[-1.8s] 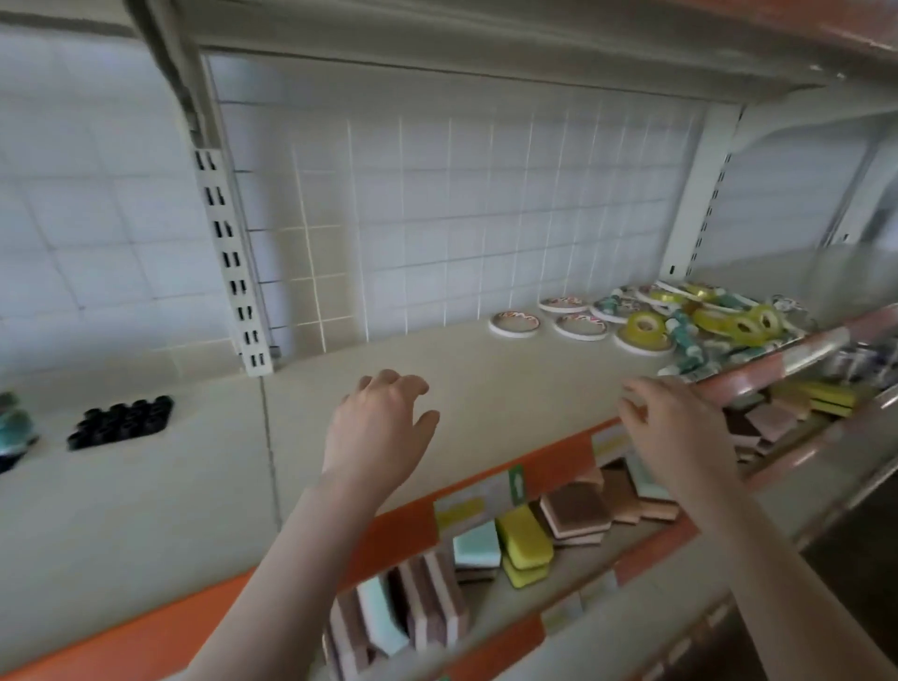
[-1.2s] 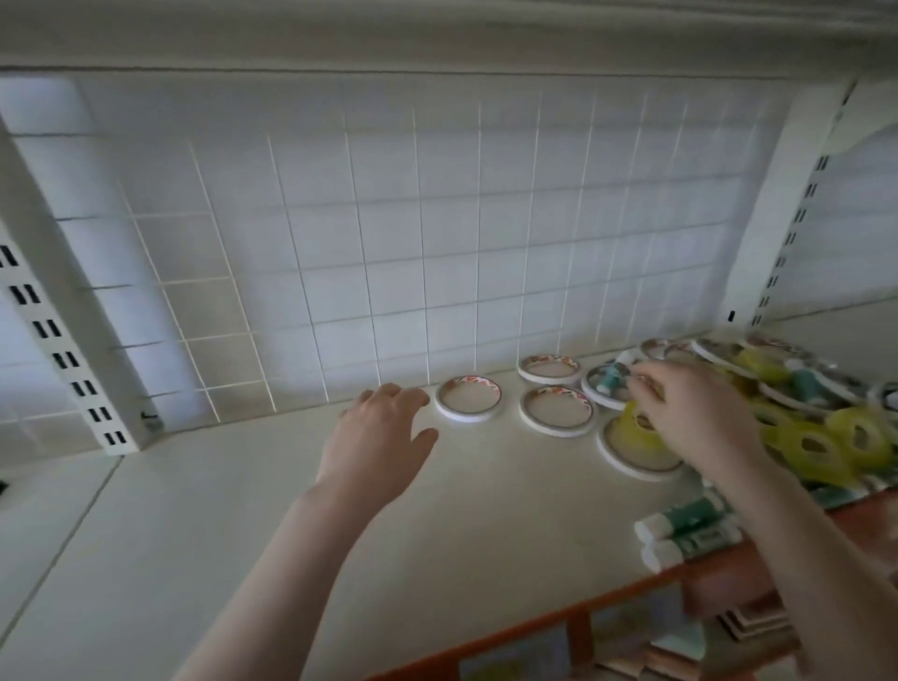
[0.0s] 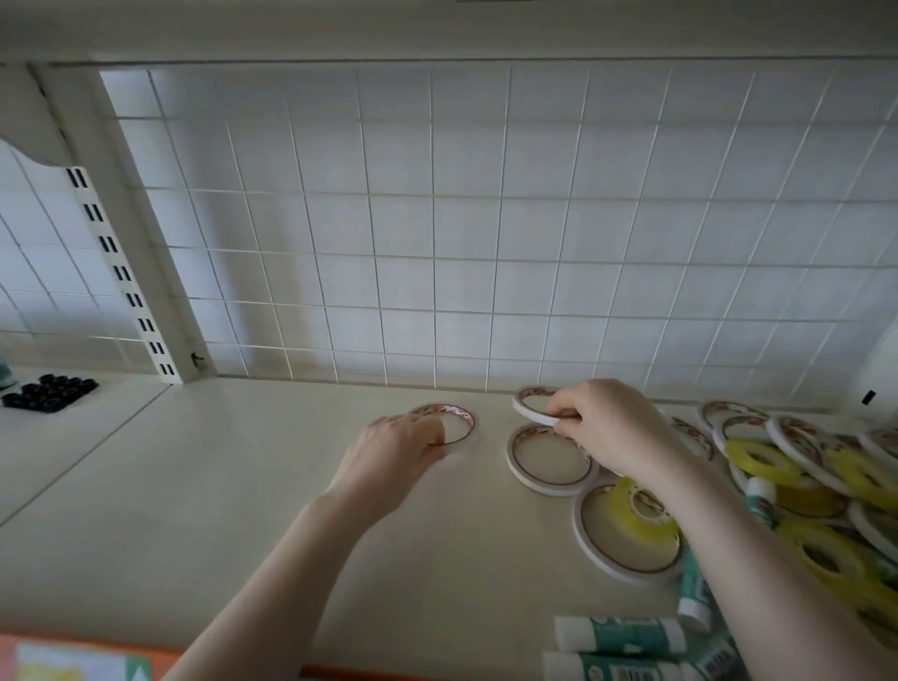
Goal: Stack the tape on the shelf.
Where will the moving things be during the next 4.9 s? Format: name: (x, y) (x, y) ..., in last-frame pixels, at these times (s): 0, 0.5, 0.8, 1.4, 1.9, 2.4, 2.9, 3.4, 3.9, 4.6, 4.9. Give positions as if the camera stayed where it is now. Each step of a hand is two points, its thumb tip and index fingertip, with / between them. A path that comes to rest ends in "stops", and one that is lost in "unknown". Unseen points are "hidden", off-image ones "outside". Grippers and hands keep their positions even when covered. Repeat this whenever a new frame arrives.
white tape roll: (442, 424) (324, 416) (165, 420) outside outside outside outside outside outside outside outside
white tape roll: (543, 404) (492, 383) (333, 391) outside outside outside outside outside outside stops
left hand: (447, 437)/(436, 438) (319, 443)/(319, 442) (92, 479)/(102, 471) outside outside outside outside outside outside outside outside
right hand: (555, 416)/(545, 419) (506, 401)/(515, 414) (333, 410)/(331, 423) outside outside outside outside outside outside outside outside

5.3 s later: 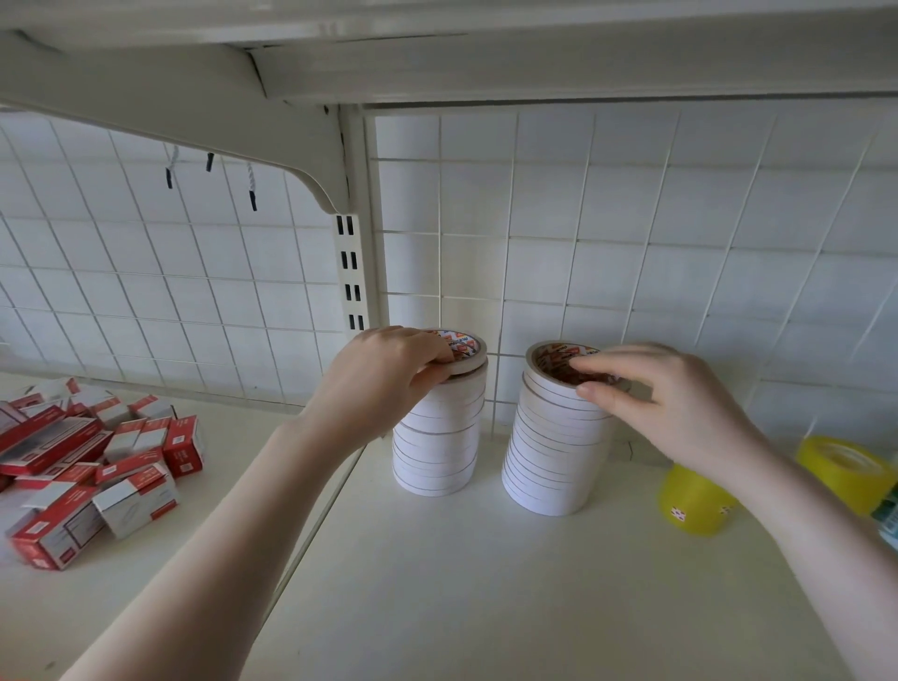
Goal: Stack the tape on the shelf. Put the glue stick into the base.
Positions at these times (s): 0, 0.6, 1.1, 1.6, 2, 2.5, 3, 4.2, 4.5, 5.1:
left hand: (443, 362)/(445, 364) (448, 370)/(451, 371) (449, 374)/(456, 371) (452, 376)/(451, 382) (451, 376)/(453, 371) (515, 562)/(510, 508) outside unknown
right hand: (577, 389)/(566, 361) (655, 427)/(652, 417) (662, 461)/(662, 457) (668, 459)/(668, 457) (721, 444)/(722, 442) outside unknown

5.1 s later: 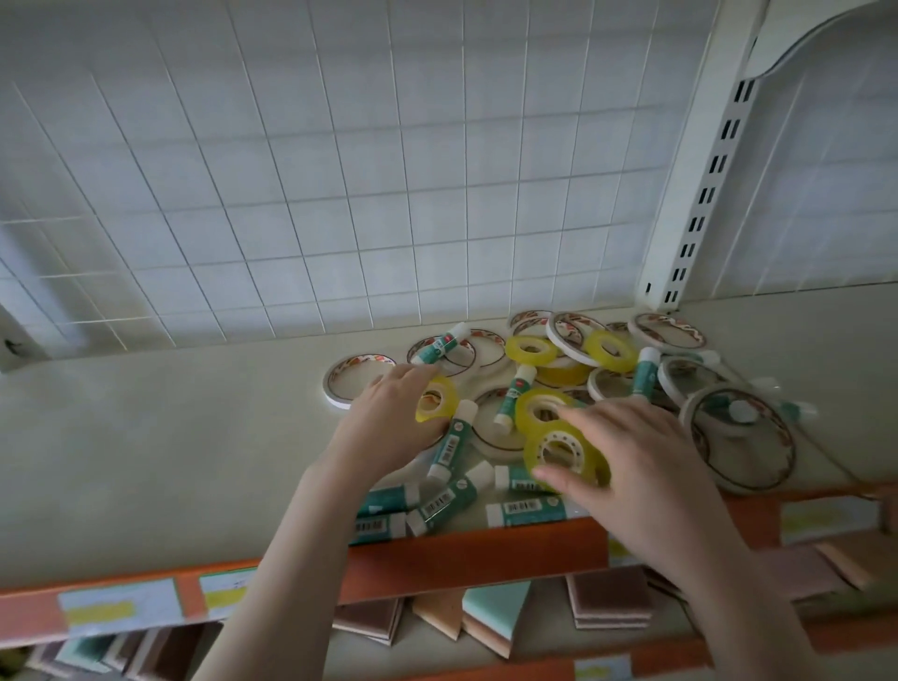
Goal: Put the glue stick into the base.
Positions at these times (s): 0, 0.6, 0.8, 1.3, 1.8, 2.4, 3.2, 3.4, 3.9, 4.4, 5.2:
small yellow tape roll: (434, 400) (421, 390) (411, 394) (309, 426) outside outside outside outside outside outside outside
small yellow tape roll: (564, 454) (558, 434) (557, 431) (471, 399) (150, 478) outside outside outside outside outside outside
left hand: (451, 412)/(440, 355) (441, 396)/(426, 344) (429, 404)/(418, 349) (338, 442)/(326, 372) outside outside outside outside outside outside outside
right hand: (532, 459)/(563, 417) (536, 478)/(553, 410) (525, 475)/(547, 408) (435, 442)/(447, 354) (119, 517)/(126, 431) outside outside outside outside outside outside

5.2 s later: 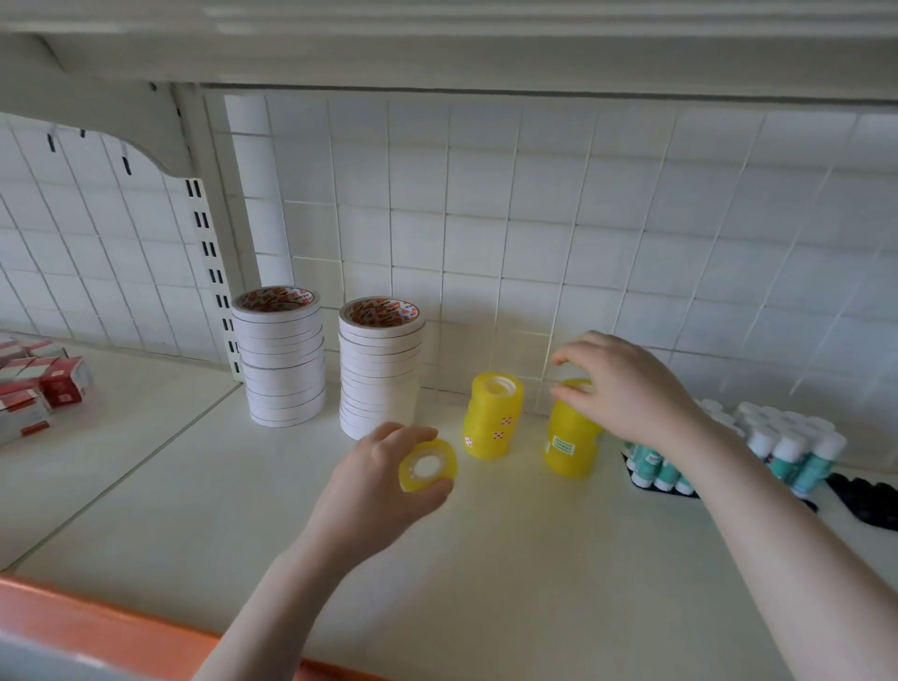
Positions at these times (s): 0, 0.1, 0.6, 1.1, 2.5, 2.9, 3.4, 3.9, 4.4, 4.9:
small yellow tape roll: (427, 466) (438, 444) (504, 377) (502, 381) stops
left hand: (455, 484)/(443, 429) (470, 460)/(449, 409) (524, 388)/(500, 349) (526, 391)/(494, 356) (516, 406)/(493, 357) (517, 417)/(484, 349) (510, 515)/(469, 442) (857, 642)/(800, 530) outside outside
right hand: (548, 379)/(545, 352) (580, 393)/(581, 371) (676, 474)/(686, 449) (664, 483)/(671, 456) (655, 507)/(652, 482) (667, 490)/(665, 455) (737, 572)/(744, 528) outside unknown

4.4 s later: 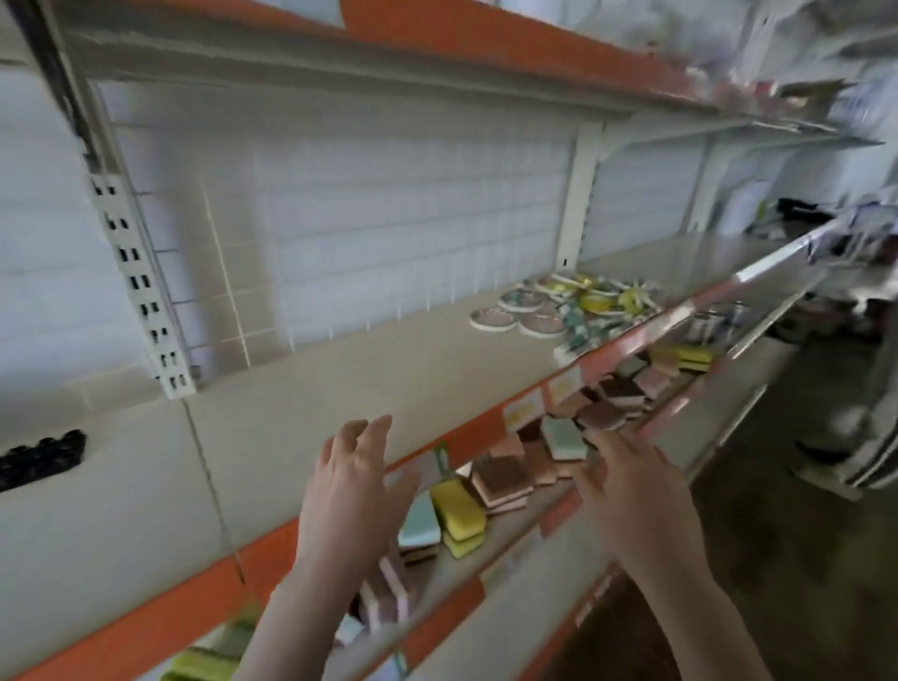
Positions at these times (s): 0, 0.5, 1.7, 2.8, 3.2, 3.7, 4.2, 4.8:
green and white glue stick: hidden hidden (569, 342) (558, 316) (476, 353) (104, 517) outside outside
green and white glue stick: hidden hidden (585, 342) (576, 315) (506, 327) (265, 407) outside outside
left hand: (416, 462)/(390, 402) (564, 341)/(544, 308) (565, 338)/(561, 344) (546, 308)/(553, 291) (464, 340)/(462, 324) (84, 491)/(67, 467) outside outside
right hand: (571, 458)/(579, 427) (652, 359)/(657, 341) (602, 323)/(586, 315) (583, 301)/(581, 295) (511, 314)/(511, 307) (260, 379)/(261, 371) outside outside

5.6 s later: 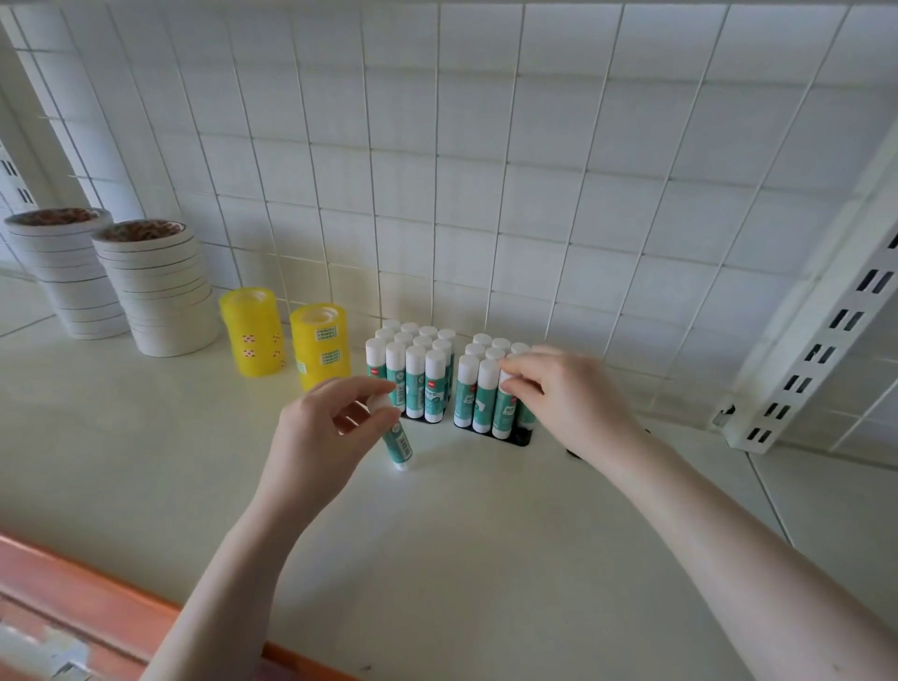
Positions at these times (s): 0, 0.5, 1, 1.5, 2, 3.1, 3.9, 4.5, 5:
green and white glue stick: (391, 433) (441, 403) (532, 399) (533, 411) (539, 410) hidden hidden hidden hidden
left hand: (390, 409)/(398, 387) (442, 384)/(455, 361) (539, 378)/(548, 361) (541, 384)/(536, 373) (547, 387)/(538, 373) outside unknown
right hand: (508, 371)/(513, 381) (569, 398)/(569, 396) (667, 475)/(663, 468) (669, 461)/(652, 439) (708, 446)/(685, 415) outside unknown

